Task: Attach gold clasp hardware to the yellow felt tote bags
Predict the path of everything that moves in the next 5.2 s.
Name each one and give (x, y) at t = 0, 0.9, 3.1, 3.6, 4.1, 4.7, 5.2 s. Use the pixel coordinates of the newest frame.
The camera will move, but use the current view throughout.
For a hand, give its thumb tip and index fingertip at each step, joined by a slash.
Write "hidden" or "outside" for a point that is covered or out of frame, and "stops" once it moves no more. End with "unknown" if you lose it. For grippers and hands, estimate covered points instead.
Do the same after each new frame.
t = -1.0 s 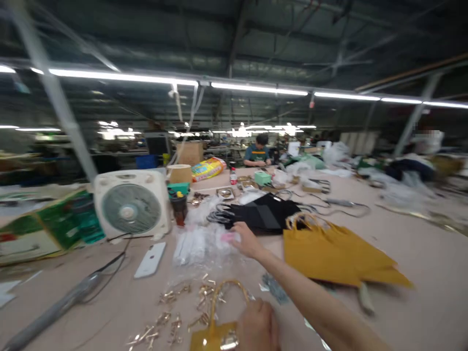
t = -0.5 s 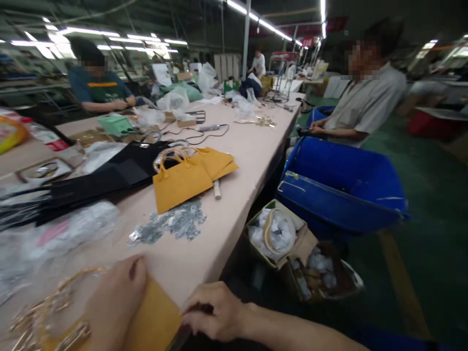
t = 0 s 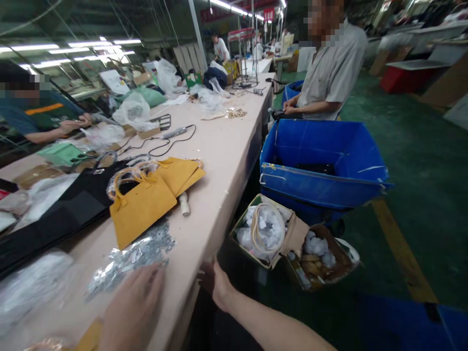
blue and white notebook: hidden hidden hidden hidden (163, 342) outside outside
cardboard box of plastic bags and tape: (263, 231) (275, 235) hidden hidden (242, 239) stops
right hand: (219, 255)/(204, 265) (277, 262)/(278, 262) unknown

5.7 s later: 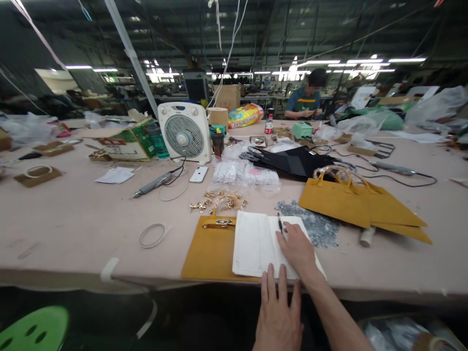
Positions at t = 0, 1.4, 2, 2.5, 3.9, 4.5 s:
blue and white notebook: (272, 247) (272, 247) (285, 254) stops
black pen: (282, 227) (282, 295) (302, 236) (303, 241) (296, 237) (296, 237)
left hand: (309, 323)/(298, 280) (192, 237)/(198, 250) (265, 292)/(265, 274) (306, 295)/(298, 289) (302, 306)/(291, 297) (301, 303)/(290, 296)
right hand: (281, 232)/(282, 224) (277, 301)/(270, 281) (295, 238)/(289, 239) (290, 235)/(289, 241) (279, 238)/(282, 245) (280, 237)/(283, 245)

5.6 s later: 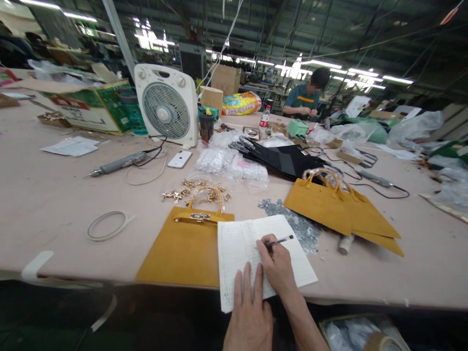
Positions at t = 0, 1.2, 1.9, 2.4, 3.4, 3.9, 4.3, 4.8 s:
black pen: (276, 242) (276, 242) (272, 244) (294, 246) (292, 229) (277, 212) (275, 216) (273, 217)
left hand: (271, 310)/(262, 304) (272, 313)/(262, 305) (271, 309)/(263, 301) (261, 308)/(256, 313) (269, 257)/(264, 253) (268, 256)/(263, 252) stops
right hand: (260, 241)/(261, 249) (259, 242)/(259, 250) (257, 244)/(258, 253) (279, 240)/(277, 245) (278, 223)/(275, 228) (263, 211)/(264, 221) stops

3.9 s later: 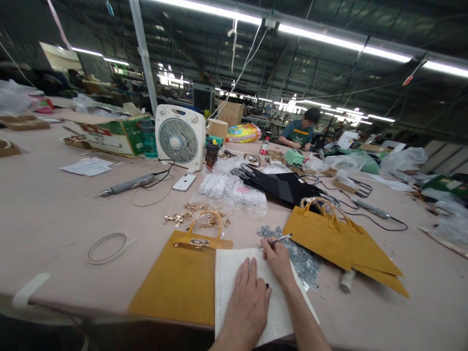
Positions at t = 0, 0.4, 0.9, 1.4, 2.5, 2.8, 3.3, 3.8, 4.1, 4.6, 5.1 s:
black pen: (276, 241) (273, 245) (272, 246) (273, 245) (272, 245) (272, 245) (270, 246) (272, 245) (272, 245) (284, 246) (296, 252)
black pen cap: (267, 286) (267, 285) (266, 285) (266, 285) (267, 286) (268, 288) (268, 288) (268, 288) (267, 288) (268, 288) (250, 266)
left hand: (267, 290)/(262, 285) (265, 289)/(262, 284) (265, 288)/(263, 281) (265, 288)/(263, 281) (267, 289)/(265, 283) (267, 291)/(266, 285) (267, 291)/(266, 285) (267, 291)/(266, 285) (267, 291)/(266, 284) (267, 290)/(267, 284) (255, 268)/(257, 278)
right hand: (262, 239)/(263, 250) (261, 241)/(262, 249) (262, 242)/(262, 249) (261, 242)/(262, 250) (261, 243)/(261, 251) (261, 243)/(261, 250) (260, 243)/(260, 250) (261, 243)/(261, 251) (262, 243)/(263, 251) (271, 241)/(270, 248) (281, 241)/(277, 246)

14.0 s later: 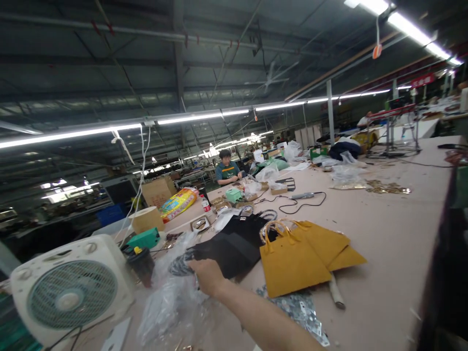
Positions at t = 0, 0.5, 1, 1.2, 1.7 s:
bunch of black felt bag panels: (222, 255) (225, 252) (222, 267) (220, 270) (218, 272)
right hand: (197, 277)/(190, 269) (199, 271)/(191, 266) (203, 293)/(193, 287) (201, 300)/(194, 294) (240, 220)/(241, 217)

